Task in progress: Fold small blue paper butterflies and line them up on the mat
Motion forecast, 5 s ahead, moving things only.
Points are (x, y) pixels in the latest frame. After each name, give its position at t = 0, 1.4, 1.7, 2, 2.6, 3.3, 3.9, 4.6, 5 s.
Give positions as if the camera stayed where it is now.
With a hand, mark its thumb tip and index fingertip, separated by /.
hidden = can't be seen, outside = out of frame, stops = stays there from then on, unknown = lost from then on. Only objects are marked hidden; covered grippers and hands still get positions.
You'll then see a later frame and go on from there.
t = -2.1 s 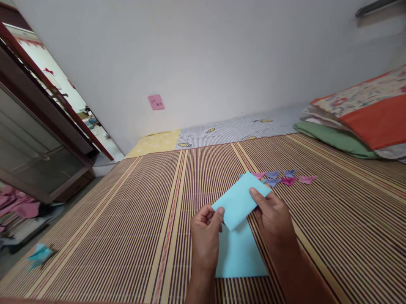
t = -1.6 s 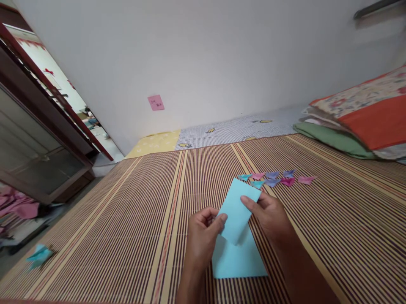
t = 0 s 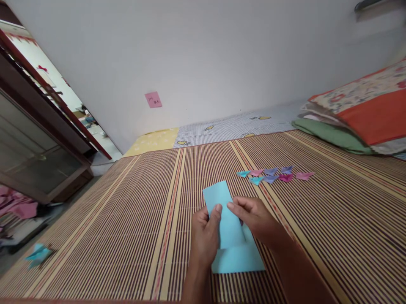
light blue folded paper: (225, 215) (237, 229) (238, 203) (233, 182) (212, 193) (213, 195) (227, 204) (229, 205) (236, 195)
left hand: (223, 205)/(227, 215) (235, 213)/(235, 232) (222, 210)/(221, 218) (232, 209)/(226, 199) (210, 200)/(216, 218) (197, 198)/(198, 209) (203, 200)/(193, 190) (201, 204)/(194, 193) (203, 206)/(197, 198)
right hand: (227, 203)/(241, 217) (253, 193)/(251, 200) (247, 195)/(249, 196) (240, 188)/(243, 192) (222, 202)/(226, 211) (224, 208)/(229, 216) (243, 195)/(243, 198) (244, 194)/(246, 198) (251, 188)/(250, 187)

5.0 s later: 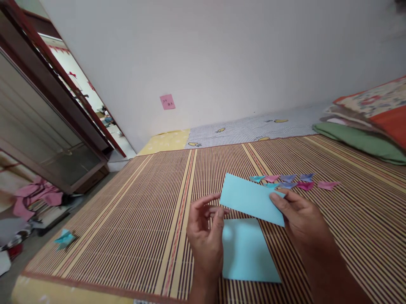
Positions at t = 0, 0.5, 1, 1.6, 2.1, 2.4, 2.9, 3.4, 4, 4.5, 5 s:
light blue folded paper: (252, 199) (250, 201) (248, 205) (245, 211) (239, 214) (239, 215) (239, 215) (239, 217) (242, 215) (244, 219) (247, 231)
left hand: (220, 207)/(213, 199) (220, 206)/(217, 201) (221, 206)/(215, 211) (214, 204)/(213, 205) (209, 202)/(207, 208) (209, 201)/(206, 207) (210, 201)/(201, 202) (211, 201)/(205, 203) (212, 202)/(208, 203) (219, 203)/(216, 204) (229, 207)/(230, 210)
right hand: (270, 193)/(267, 192) (268, 194)/(267, 196) (268, 197)/(269, 202) (264, 202)/(265, 209) (258, 206)/(257, 211) (256, 206)/(257, 212) (255, 207)/(258, 214) (255, 209)/(258, 217) (257, 207)/(260, 215) (255, 206)/(245, 196) (248, 208)/(236, 204)

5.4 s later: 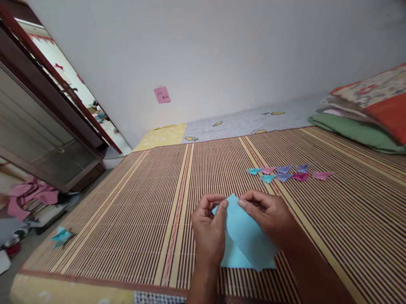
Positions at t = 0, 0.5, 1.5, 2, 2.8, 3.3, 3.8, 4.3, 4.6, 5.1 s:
light blue folded paper: (246, 232) (240, 224) (240, 221) (243, 224) (239, 227) (236, 222) (210, 202) (214, 196) (217, 192) (214, 191)
left hand: (226, 200)/(222, 199) (235, 204)/(227, 212) (235, 206)/(232, 206) (238, 215)/(236, 217) (213, 202)/(210, 216) (239, 210)/(238, 209) (201, 192)/(199, 190) (204, 191)/(203, 190) (200, 196)/(200, 189) (198, 197)/(199, 187)
right hand: (239, 201)/(240, 210) (239, 198)/(240, 207) (241, 194)/(241, 203) (244, 194)/(245, 203) (240, 197)/(240, 205) (239, 197)/(241, 206) (245, 197)/(249, 208) (227, 207)/(231, 217) (232, 199)/(238, 211) (226, 199)/(230, 209)

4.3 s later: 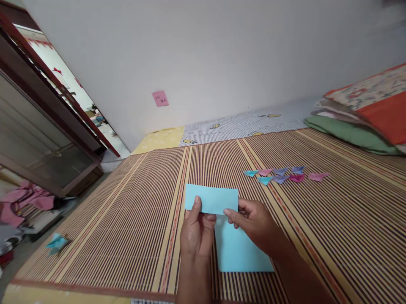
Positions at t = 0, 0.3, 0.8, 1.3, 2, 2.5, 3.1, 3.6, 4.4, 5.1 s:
light blue folded paper: (212, 199) (214, 195) (212, 194) (211, 210) (243, 230) (265, 221) (214, 206) (215, 215) (212, 215) (225, 208)
left hand: (201, 194)/(201, 193) (198, 199)/(198, 192) (196, 200)/(197, 190) (204, 206)/(202, 210) (247, 241)/(240, 237) (274, 249)/(277, 231) (203, 195)/(206, 189) (201, 199)/(212, 191) (207, 200)/(214, 190) (214, 199)/(225, 190)
right hand: (224, 210)/(228, 220) (229, 202)/(235, 213) (223, 202)/(227, 212) (242, 198)/(242, 183) (254, 194)/(252, 189) (263, 186)/(258, 173) (230, 207)/(236, 216) (235, 206)/(224, 190) (218, 223)/(214, 227) (226, 207)/(228, 215)

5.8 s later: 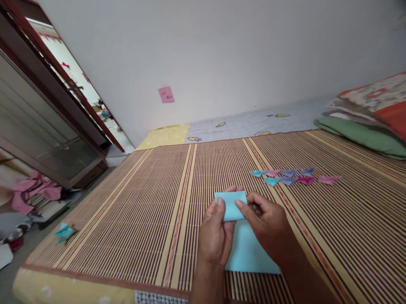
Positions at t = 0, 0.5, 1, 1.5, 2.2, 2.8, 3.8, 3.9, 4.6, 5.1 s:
light blue folded paper: (232, 206) (232, 206) (232, 205) (239, 204) (243, 205) (244, 205) (251, 207) (253, 207) (256, 208) (257, 207)
left hand: (220, 196)/(232, 189) (222, 197)/(231, 187) (222, 198)/(231, 187) (227, 200)/(228, 195) (226, 200)/(233, 204) (228, 200)/(233, 206) (229, 202)/(234, 207) (233, 202)/(236, 208) (246, 210)/(238, 211) (245, 208)/(241, 214)
right hand: (238, 201)/(247, 215) (237, 201)/(249, 216) (239, 198)/(245, 205) (247, 197)/(252, 206) (250, 196)/(254, 203) (254, 194)/(256, 205) (256, 192)/(258, 203) (256, 192)/(258, 205) (258, 193)/(260, 202) (261, 191)/(262, 203)

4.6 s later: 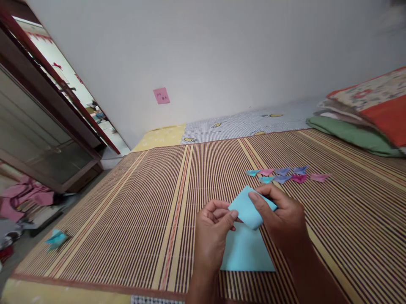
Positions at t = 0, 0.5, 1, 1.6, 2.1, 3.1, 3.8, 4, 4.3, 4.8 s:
light blue folded paper: (249, 208) (251, 207) (251, 207) (248, 205) (240, 200) (212, 190) (220, 188) (220, 189) (222, 190) (215, 189)
left hand: (240, 210)/(232, 210) (239, 207)/(235, 214) (236, 206)/(238, 208) (233, 204)/(235, 214) (225, 201)/(227, 209) (208, 200)/(207, 202) (216, 201)/(214, 206) (216, 201)/(215, 208) (218, 202)/(216, 208) (211, 200)/(210, 207)
right hand: (251, 193)/(254, 202) (254, 191)/(256, 202) (255, 190)/(259, 206) (252, 190)/(255, 197) (247, 191)/(249, 197) (221, 209)/(223, 211) (227, 201)/(227, 208) (232, 198)/(231, 210) (231, 199)/(231, 212) (234, 201)/(226, 201)

